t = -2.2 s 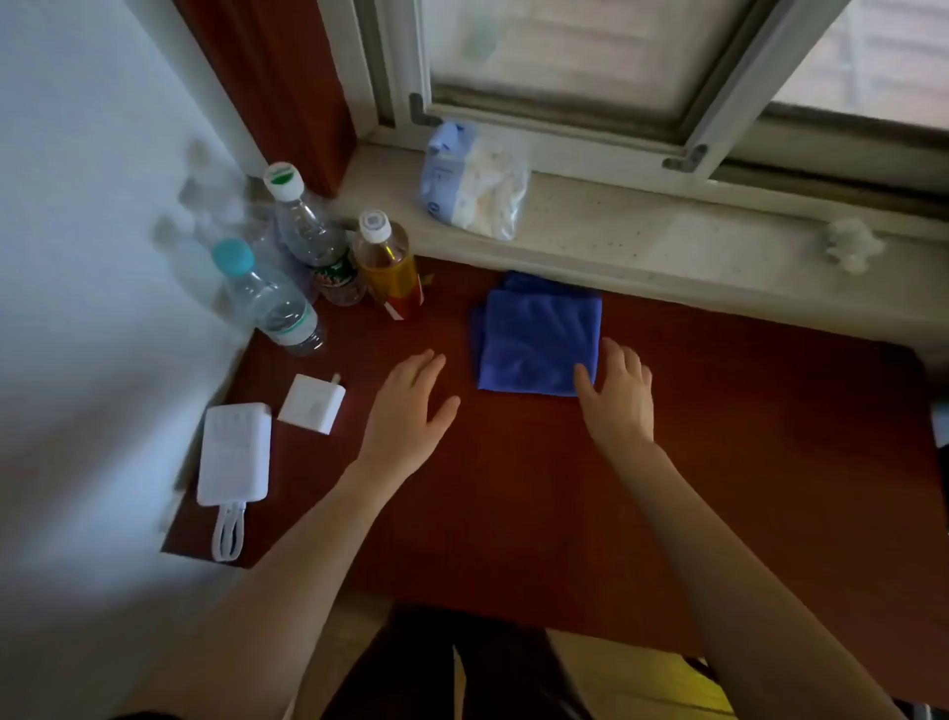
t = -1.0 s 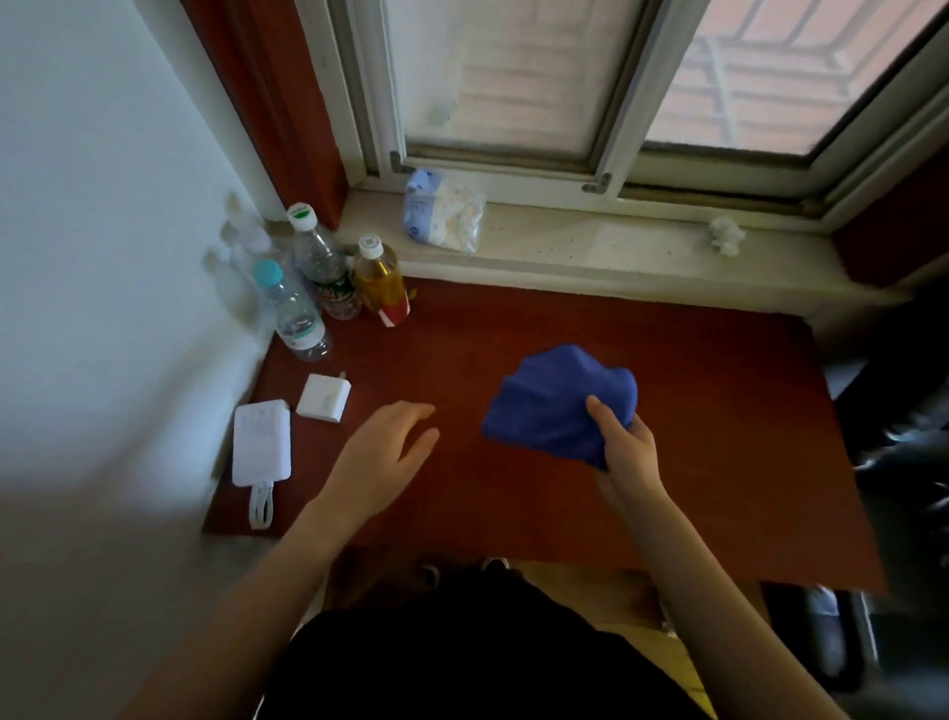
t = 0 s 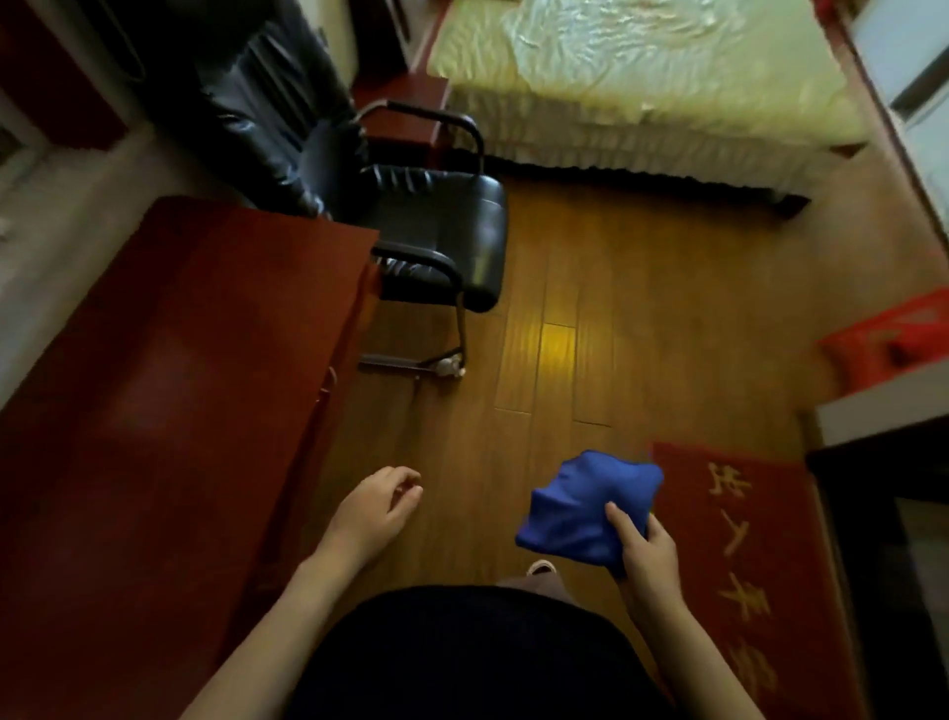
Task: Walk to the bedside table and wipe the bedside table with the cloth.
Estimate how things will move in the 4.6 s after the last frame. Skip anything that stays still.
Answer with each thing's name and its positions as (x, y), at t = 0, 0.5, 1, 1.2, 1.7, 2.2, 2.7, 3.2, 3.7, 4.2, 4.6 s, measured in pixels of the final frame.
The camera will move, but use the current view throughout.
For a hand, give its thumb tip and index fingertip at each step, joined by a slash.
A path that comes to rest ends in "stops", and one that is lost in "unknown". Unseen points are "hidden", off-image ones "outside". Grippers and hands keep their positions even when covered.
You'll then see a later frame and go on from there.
blue cloth: (587, 508) (721, 432) (725, 259) (748, 209) (698, 71) (621, 17) outside outside (414, 92) (406, 89) (421, 79)
left hand: (419, 483)/(420, 473) (547, 416)/(546, 414) (581, 238)/(578, 243) (608, 166)/(606, 171) (584, 98)/(586, 103) (537, 42)/(538, 49) outside/(485, 4) (429, 35)/(417, 49) (399, 127)/(394, 144) stops
right hand: (602, 499)/(605, 499) (732, 431)/(732, 425) (737, 255)/(735, 258) (758, 207)/(757, 211) (702, 74)/(700, 72) (624, 18)/(622, 22) outside outside (437, 103)/(423, 104) (405, 107)/(391, 101) (423, 97)/(410, 90)

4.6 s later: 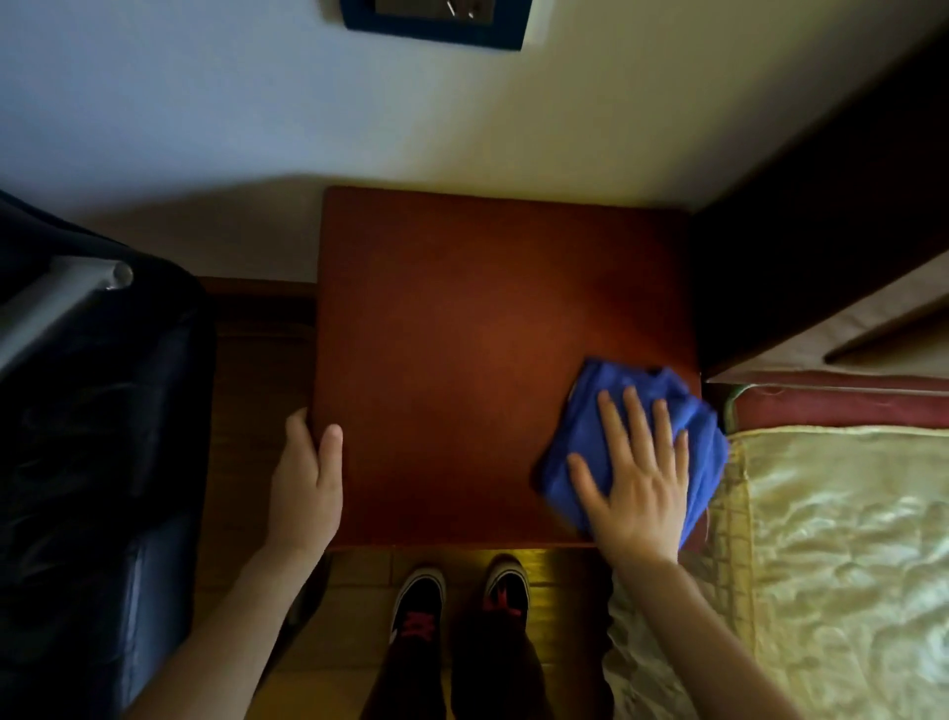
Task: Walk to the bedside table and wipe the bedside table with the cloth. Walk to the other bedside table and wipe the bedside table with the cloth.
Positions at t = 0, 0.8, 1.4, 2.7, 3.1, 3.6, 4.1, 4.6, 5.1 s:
blue cloth: (632, 448) (521, 489) (380, 268) (469, 446) (471, 443) (509, 483) hidden hidden hidden
left hand: (335, 424)/(324, 407) (332, 423)/(325, 404) (316, 428)/(326, 411) (333, 437)/(317, 407) (335, 442)/(313, 414) (315, 491)/(305, 458) unknown
right hand: (574, 458)/(610, 400) (468, 543)/(461, 467) (326, 309)/(318, 250) (463, 447)/(490, 384) (481, 464)/(530, 458) (511, 474)/(523, 484) unknown

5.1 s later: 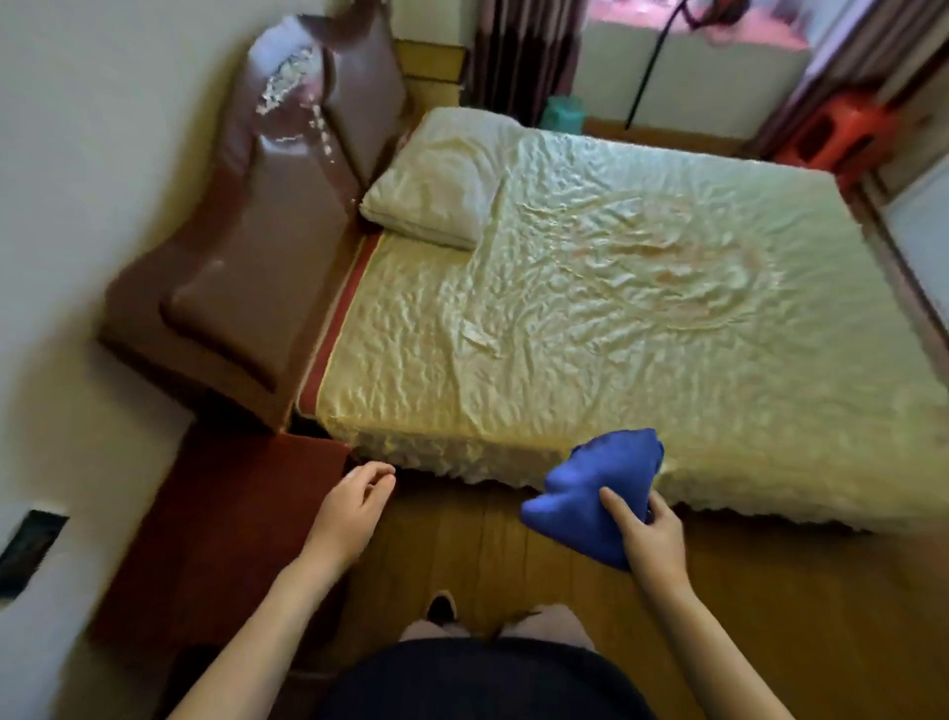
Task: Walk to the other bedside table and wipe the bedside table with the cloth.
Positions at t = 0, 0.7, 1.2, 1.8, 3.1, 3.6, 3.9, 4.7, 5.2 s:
blue cloth: (598, 494) outside outside outside outside outside outside outside outside
left hand: (390, 474)/(399, 470) (802, 704)/(809, 715) outside outside outside outside outside outside (924, 39)/(925, 43)
right hand: (602, 491)/(606, 484) outside outside outside outside outside outside outside outside

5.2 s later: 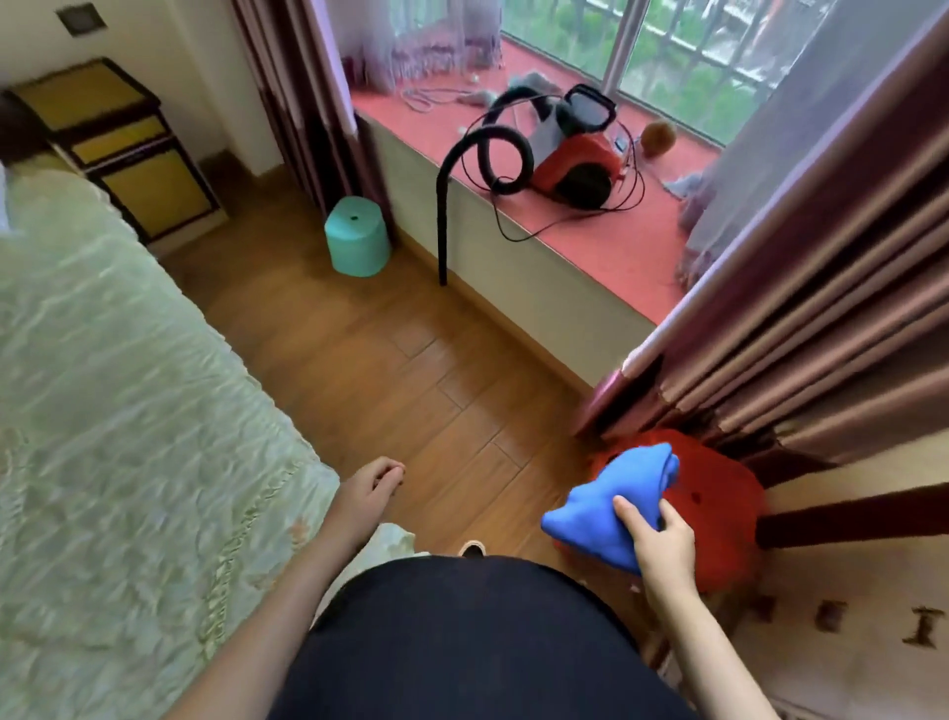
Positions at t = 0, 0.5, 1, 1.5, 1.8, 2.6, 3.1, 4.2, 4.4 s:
blue cloth: (614, 505) (551, 285) (383, 160) (295, 89) (241, 66) (97, 15) (75, 28) (88, 78) (84, 68)
left hand: (399, 472)/(411, 482) (371, 310)/(384, 312) (273, 261)/(285, 262) (143, 127)/(157, 131) (109, 106)/(121, 106) outside outside (37, 121)/(37, 116) (36, 121)/(36, 115)
right hand: (618, 503)/(622, 511) (551, 281)/(556, 286) (383, 155)/(390, 161) (294, 84)/(299, 87) (240, 61)/(245, 62) (92, 8)/(102, 11) (67, 22)/(79, 25) (76, 86)/(75, 80) (65, 75)/(67, 69)

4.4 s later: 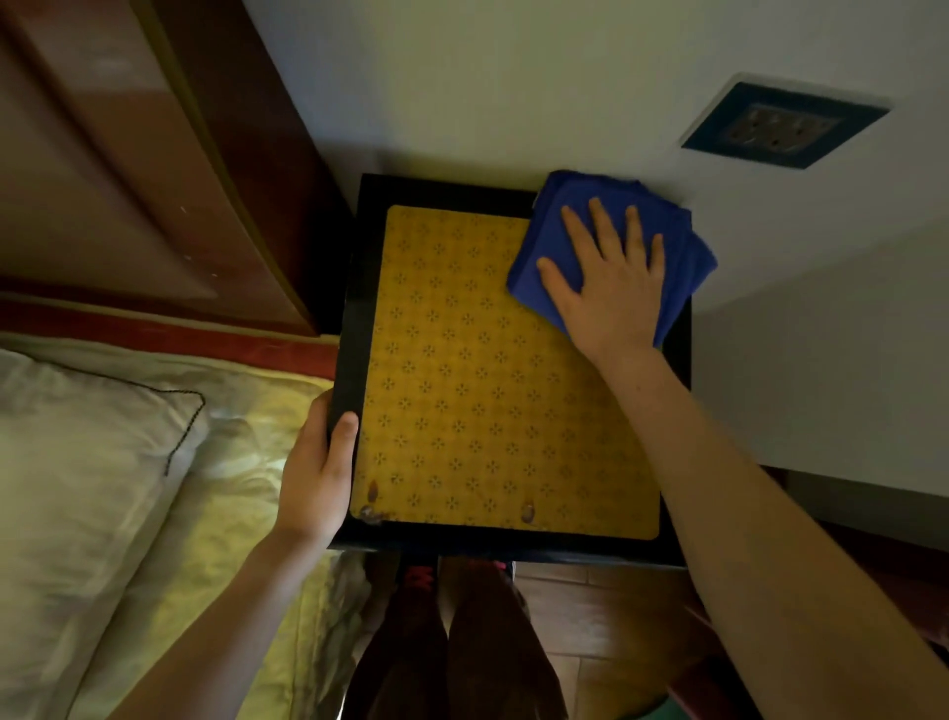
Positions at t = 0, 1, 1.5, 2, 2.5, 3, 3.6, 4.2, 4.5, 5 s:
blue cloth: (609, 263) (418, 233) (470, 479) (431, 247) (590, 409) (478, 351) (495, 438) (498, 462) (739, 673) hidden
left hand: (351, 411)/(363, 395) (348, 411)/(355, 395) (332, 413)/(352, 389) (337, 413)/(350, 389) (342, 418)/(354, 393) (341, 417)/(356, 394) (341, 433)/(344, 399) (329, 457)/(334, 422) (128, 624)/(200, 510) unknown
right hand: (546, 261)/(570, 213) (348, 263)/(363, 208) (413, 534)/(407, 465) (374, 281)/(376, 226) (526, 429)/(548, 370) (418, 377)/(432, 319) (510, 462)/(596, 424) (505, 465)/(521, 455) (776, 693)/(762, 551) unknown

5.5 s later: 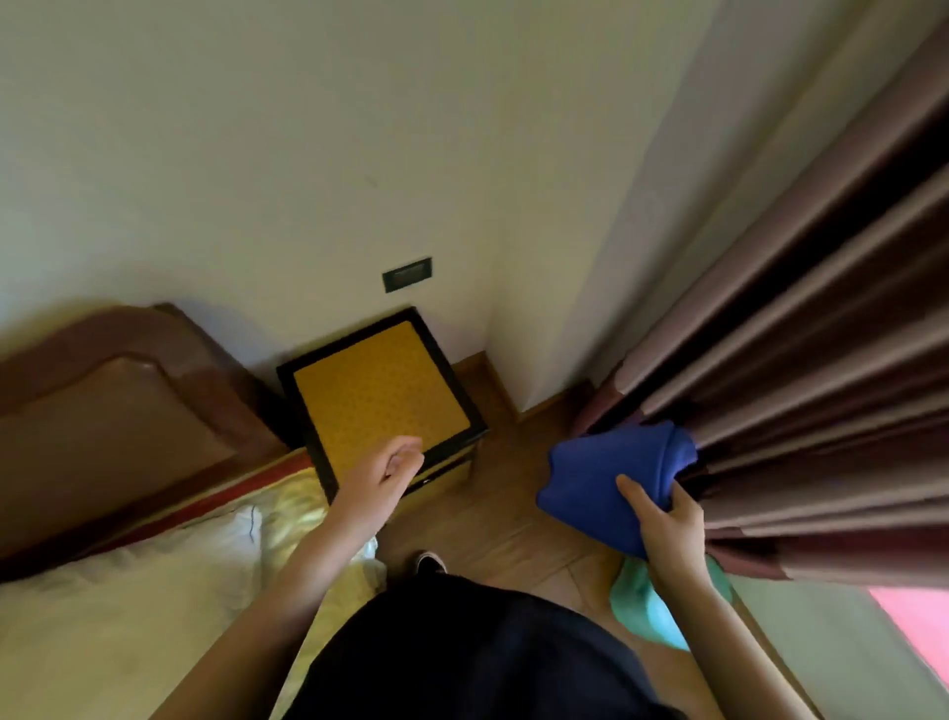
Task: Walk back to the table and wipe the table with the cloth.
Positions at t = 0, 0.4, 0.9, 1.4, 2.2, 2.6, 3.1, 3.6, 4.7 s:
blue cloth: (615, 484) outside outside outside hidden hidden hidden hidden hidden
left hand: (421, 449)/(429, 441) (656, 550)/(658, 547) outside outside outside unknown
right hand: (620, 477)/(629, 483) outside outside outside unknown

